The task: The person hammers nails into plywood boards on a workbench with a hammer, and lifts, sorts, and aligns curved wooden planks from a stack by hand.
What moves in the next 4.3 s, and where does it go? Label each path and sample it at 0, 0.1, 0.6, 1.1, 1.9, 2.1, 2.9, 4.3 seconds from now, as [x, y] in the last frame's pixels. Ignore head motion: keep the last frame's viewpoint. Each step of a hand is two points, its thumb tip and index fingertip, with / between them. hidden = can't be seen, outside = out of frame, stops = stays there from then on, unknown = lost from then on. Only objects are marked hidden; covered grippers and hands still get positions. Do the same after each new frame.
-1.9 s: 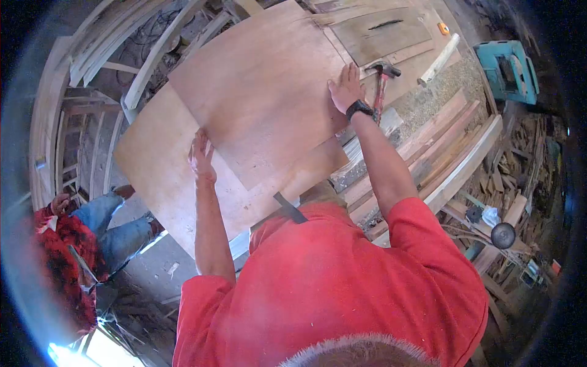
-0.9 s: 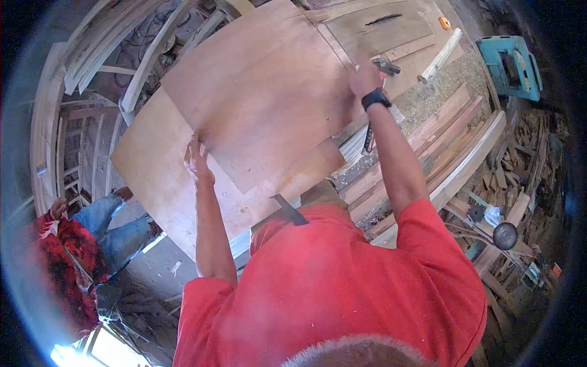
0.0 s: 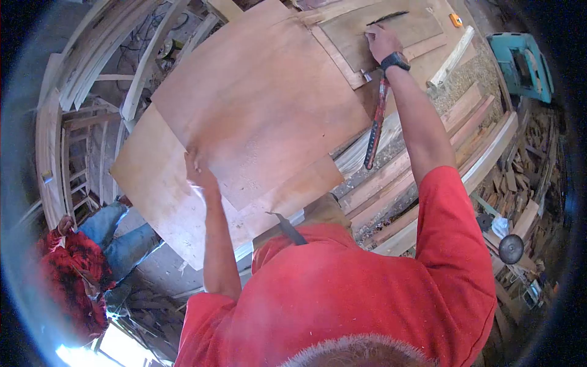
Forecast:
red-handled claw hammer: [381, 106] [381, 106] [381, 106] [381, 106] [390, 102] [382, 106] [340, 50] [343, 42]
single metal nail: [368, 34] [364, 33] [350, 50] [331, 65] [303, 32] [303, 33] [303, 33] hidden
left hand: [201, 154]/[194, 149] [216, 147]/[203, 138] [321, 74]/[312, 54] [323, 71]/[326, 62] [304, 33]/[300, 31] [304, 33]/[301, 31] [304, 35]/[303, 31] [291, 39]/[279, 22]
right hand: [370, 32]/[369, 28] [370, 33]/[371, 28] [350, 50]/[353, 48] [335, 70]/[338, 68] [376, 133]/[380, 138] [374, 131]/[378, 131] [347, 72]/[346, 79] [346, 64]/[347, 73]

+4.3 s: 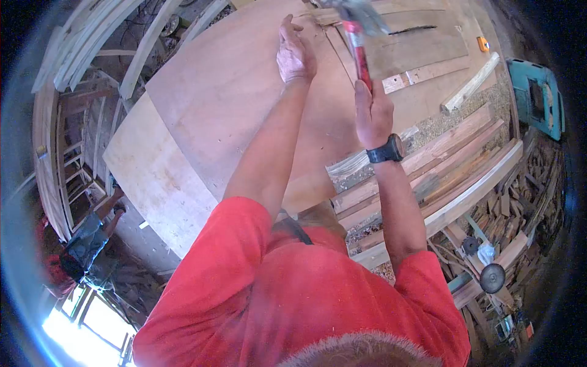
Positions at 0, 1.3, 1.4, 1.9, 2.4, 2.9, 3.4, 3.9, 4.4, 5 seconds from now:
red-handled claw hammer: [360, 55] [366, 98] [370, 112] [347, 128] [351, 147] stops
left hand: [301, 39]/[291, 18] [320, 34]/[305, 17] [333, 36]/[316, 14] [332, 41]/[321, 19] [345, 75]/[354, 56] [346, 75]/[348, 52] [343, 65]/[345, 42] [324, 59]/[335, 39] [333, 66]/[334, 45] [328, 71]/[324, 46]
right hand: [358, 82]/[358, 90] [367, 115]/[370, 119] [371, 133]/[375, 134] [354, 164]/[367, 152] [354, 238]/[367, 235] [316, 262]/[318, 261] [335, 264]/[336, 261] [377, 264]/[376, 263] [403, 258]/[402, 256] [408, 257]/[407, 256]

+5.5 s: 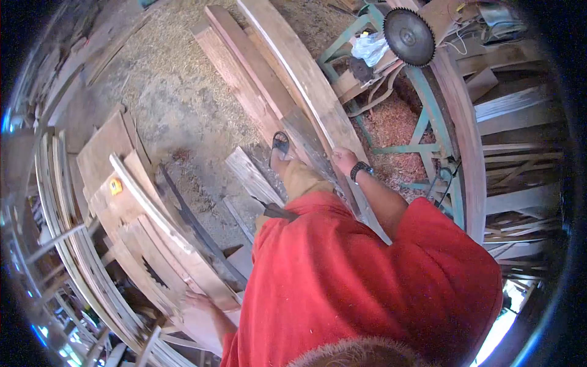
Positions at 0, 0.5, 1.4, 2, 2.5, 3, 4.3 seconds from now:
black and yellow tape measure: hidden [368, 36] [368, 36] [368, 36] [371, 37] [371, 41] [321, 59]
small white container: hidden [364, 40] [364, 40] [363, 38] [362, 37] [351, 44] [313, 62]
left hand: [192, 292]/[183, 290] [196, 164]/[201, 166] [172, 69]/[173, 79] [297, 23]/[292, 34] [374, 32]/[371, 31] [371, 33]/[368, 35] [364, 40]/[365, 42]
right hand: [334, 158]/[334, 156] [338, 133]/[339, 132] [265, 162]/[271, 165] [351, 31]/[367, 31] [362, 38]/[373, 35] [355, 41]/[357, 44] [325, 56]/[324, 58]

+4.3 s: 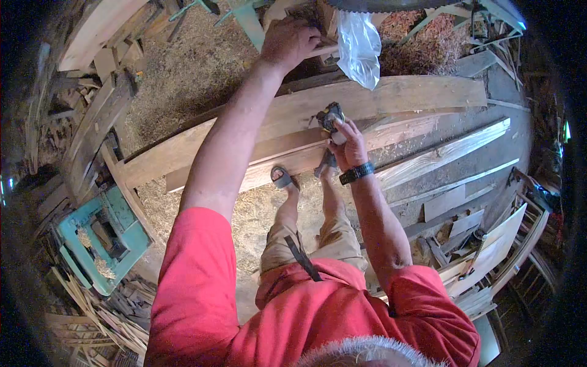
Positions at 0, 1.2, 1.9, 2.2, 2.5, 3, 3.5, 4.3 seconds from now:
left hand: [318, 39]/[317, 35] [274, 18]/[273, 12] [300, 17]/[301, 15] [297, 10]/[293, 5] [300, 10]/[297, 14] [299, 14]/[295, 16] [301, 14]/[294, 14] [309, 16]/[315, 14]

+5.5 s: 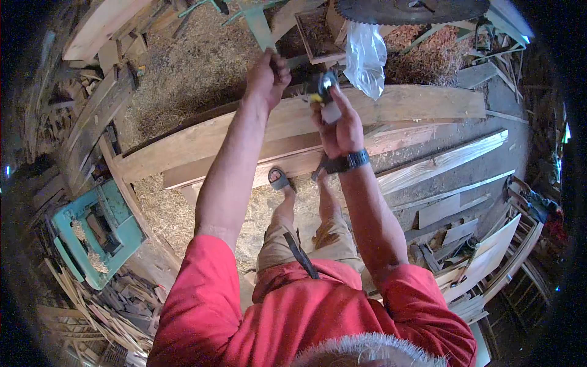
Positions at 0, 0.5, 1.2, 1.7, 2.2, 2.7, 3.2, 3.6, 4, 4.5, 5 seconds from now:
black and yellow tape measure: [322, 88] [320, 38] [323, 41] [326, 38] [328, 28] [333, 32] [333, 32] hidden hidden hidden hidden
small white container: [330, 111] [328, 59] [331, 62] [325, 55] [313, 45] [300, 35] [306, 32] hidden hidden hidden hidden
left hand: [271, 49]/[276, 58] [267, 93]/[272, 105] [318, 25]/[308, 43] [321, 28]/[311, 40] [289, 48]/[290, 50] [282, 164]/[282, 175] [249, 172]/[248, 178] [270, 177]/[263, 177] [341, 193]/[330, 196] [395, 164]/[383, 165] [434, 168]/[429, 171]
right hand: [334, 91]/[328, 88] [336, 38]/[331, 38] [324, 58]/[337, 54] [318, 56]/[328, 48] [323, 53]/[328, 53] [334, 70]/[348, 55] [347, 254]/[349, 251] [330, 265]/[336, 258] [348, 268]/[348, 265] [405, 268]/[404, 265] [452, 273]/[448, 272]

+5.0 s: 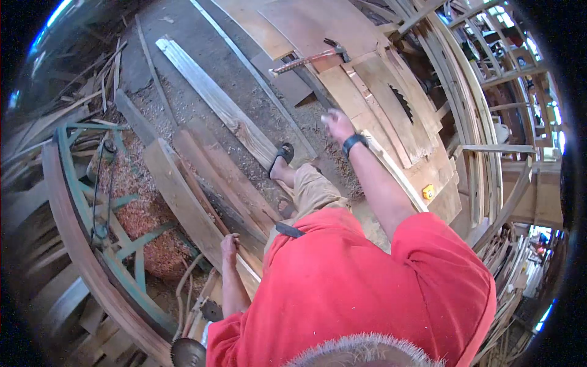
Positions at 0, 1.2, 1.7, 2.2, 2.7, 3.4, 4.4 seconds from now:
red-handled claw hammer: [312, 59] [312, 59] [312, 59] [327, 64] [313, 129] [331, 106] [342, 101]
handful of metal nails: hidden [275, 53] [296, 36] [317, 37] [351, 64] [346, 67] [343, 52]
left hand: [232, 234]/[238, 235] [277, 47]/[281, 49] [300, 33]/[303, 33] [321, 33]/[323, 33] [353, 63]/[356, 66] [347, 57]/[350, 60] [349, 56]/[347, 57]
right hand: [321, 117]/[326, 113] [328, 80]/[341, 75] [309, 54]/[327, 61] [322, 61]/[327, 68] [306, 120]/[311, 123] [324, 96]/[326, 98] [337, 92]/[333, 95]

